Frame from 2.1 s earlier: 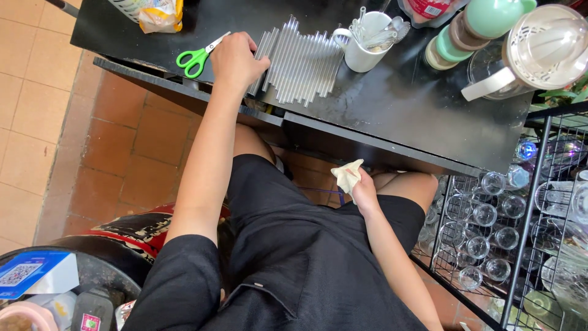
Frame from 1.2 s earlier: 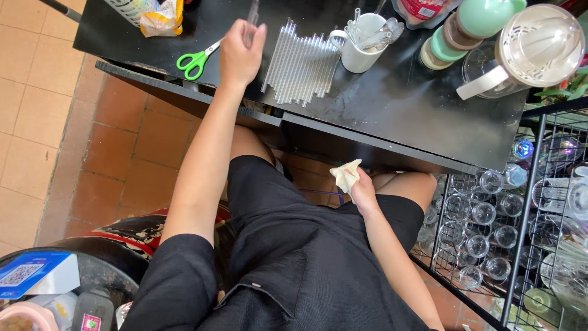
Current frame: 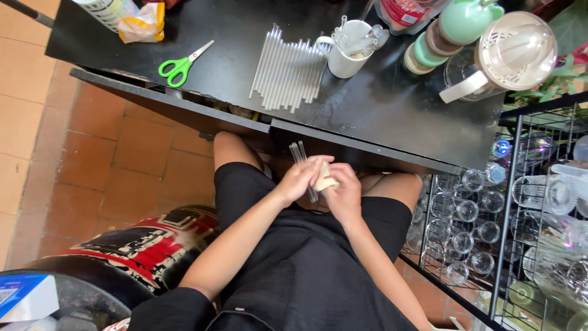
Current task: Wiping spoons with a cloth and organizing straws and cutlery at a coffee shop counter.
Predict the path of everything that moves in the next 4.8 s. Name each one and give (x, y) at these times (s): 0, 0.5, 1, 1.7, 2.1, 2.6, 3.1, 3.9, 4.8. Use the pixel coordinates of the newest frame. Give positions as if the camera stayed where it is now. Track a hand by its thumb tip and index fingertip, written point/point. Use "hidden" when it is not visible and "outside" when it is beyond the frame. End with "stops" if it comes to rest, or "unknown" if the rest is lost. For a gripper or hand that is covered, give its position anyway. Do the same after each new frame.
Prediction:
small cream cloth: (323, 178) (320, 193) (318, 207) (307, 180) (307, 179) hidden hidden (316, 224) (306, 202)
bunch of clear straws: (304, 171) (317, 170) (334, 176) (366, 35) (365, 33) hidden hidden hidden hidden
bunch of clear straws: hidden hidden hidden hidden hidden hidden (266, 56) (339, 193) (335, 190)
left hand: (318, 160)/(331, 163) (322, 178)/(320, 185) (330, 196)/(327, 199) (320, 185)/(318, 186) (319, 183)/(318, 184) (290, 123)/(280, 134) (263, 75)/(251, 74) (328, 208)/(329, 216) (318, 177)/(323, 196)
right hand: (326, 182)/(325, 175) (317, 183)/(319, 167) (331, 170)/(331, 170) outside (357, 25)/(373, 15) (340, 140)/(342, 129) (304, 193)/(302, 183) (344, 174)/(328, 170) (344, 172)/(341, 180)

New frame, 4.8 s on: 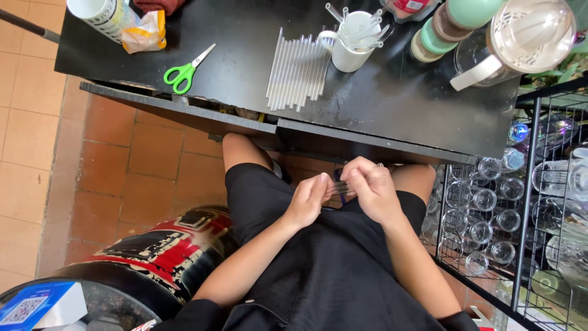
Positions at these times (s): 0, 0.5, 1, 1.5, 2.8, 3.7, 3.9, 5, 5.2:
small cream cloth: (313, 199) (310, 191) (307, 183) (307, 184) (263, 76) hidden hidden (306, 201) (307, 200)
bunch of clear straws: (342, 187) (429, 20) (370, 34) (365, 35) hidden hidden hidden hidden hidden
bunch of clear straws: hidden hidden hidden hidden (275, 66) (324, 177) (340, 226) outside (379, 3)
left hand: (324, 174)/(330, 193) (314, 166)/(319, 177) (312, 163)/(316, 172) (314, 163)/(317, 172) (275, 76)/(262, 74) (329, 197)/(330, 195) (342, 240)/(343, 239) (320, 170)/(323, 171) (319, 167)/(322, 169)
right hand: (349, 168)/(346, 177) outside/(466, 19) (379, 3)/(386, 9) (387, 14)/(380, 11) (319, 186)/(322, 166) (338, 189)/(325, 172) (343, 194)/(335, 204) outside outside

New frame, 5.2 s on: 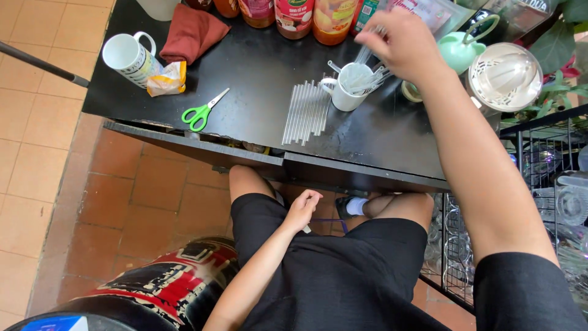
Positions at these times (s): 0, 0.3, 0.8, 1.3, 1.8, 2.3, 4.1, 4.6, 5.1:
small cream cloth: (307, 228) (306, 228) hidden hidden hidden (321, 241) hidden hidden hidden
bunch of clear straws: (366, 55) (365, 75) hidden hidden hidden hidden hidden hidden hidden
bunch of clear straws: hidden hidden hidden (285, 106) (337, 192) (367, 216) (356, 69) (363, 79) hidden
left hand: (317, 196)/(321, 198) (319, 196)/(323, 200) (312, 173)/(311, 175) (279, 122)/(270, 121) (329, 215)/(323, 219) (328, 218)/(351, 227) (308, 191)/(317, 203) stops
right hand: (362, 39)/(370, 35) (363, 58)/(370, 54) (399, 106)/(400, 77) (328, 215)/(327, 198) (350, 208)/(328, 192) (392, 189)/(378, 207) (343, 50)/(354, 49) unknown

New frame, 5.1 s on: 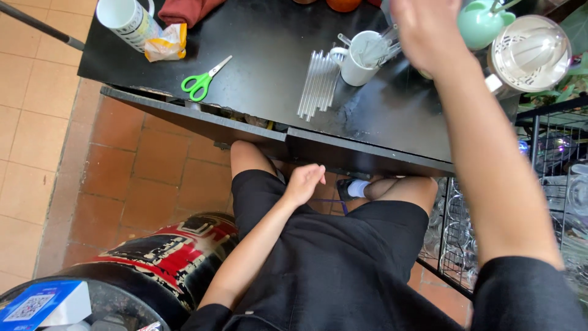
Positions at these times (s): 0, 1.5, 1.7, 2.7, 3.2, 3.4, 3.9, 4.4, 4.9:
small cream cloth: hidden hidden (331, 229) (323, 215) (320, 209) (318, 208) (315, 207) (290, 155) (262, 96)
bunch of clear straws: hidden (359, 205) (368, 193) (352, 190) (363, 126) (369, 94) (377, 43) hidden hidden
left hand: (321, 169)/(321, 183) (351, 217)/(356, 225) (331, 195)/(353, 215) (336, 200)/(337, 218) (325, 177)/(337, 186) (322, 176)/(334, 183) (321, 175)/(333, 185) (322, 120)/(318, 125) (308, 81)/(298, 79)

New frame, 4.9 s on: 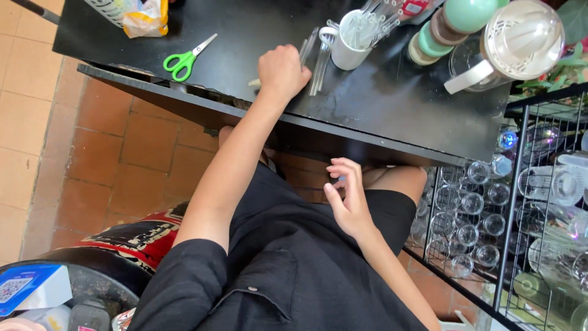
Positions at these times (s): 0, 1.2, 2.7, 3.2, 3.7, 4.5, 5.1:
small cream cloth: (254, 84) hidden (305, 194) (305, 194) (274, 98) (301, 155) (322, 203)
bunch of clear straws: (306, 52) (331, 219) hidden hidden hidden hidden hidden
bunch of clear straws: (320, 68) (320, 68) (320, 68) (320, 68) (320, 68) (345, 188) (368, 183)
left hand: (301, 70)/(292, 68) (338, 234)/(337, 242) (313, 162)/(322, 172) (315, 162)/(321, 172) (335, 76)/(314, 65) (339, 211)/(338, 220) (313, 171)/(340, 189)
right hand: (327, 186)/(329, 170) (347, 195)/(334, 176) unknown

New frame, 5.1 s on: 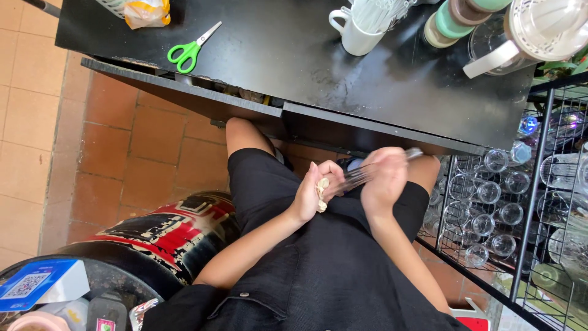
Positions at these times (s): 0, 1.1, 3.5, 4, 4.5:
small cream cloth: (322, 193) (318, 198) (307, 177) stops
bunch of clear straws: (367, 172) (342, 172) hidden hidden hidden
left hand: (311, 161)/(339, 178) (314, 162)/(315, 191) (316, 144)/(321, 152) (316, 146)/(320, 152) (311, 147)/(319, 153)
right hand: (389, 157)/(377, 162) (351, 158)/(360, 152) unknown

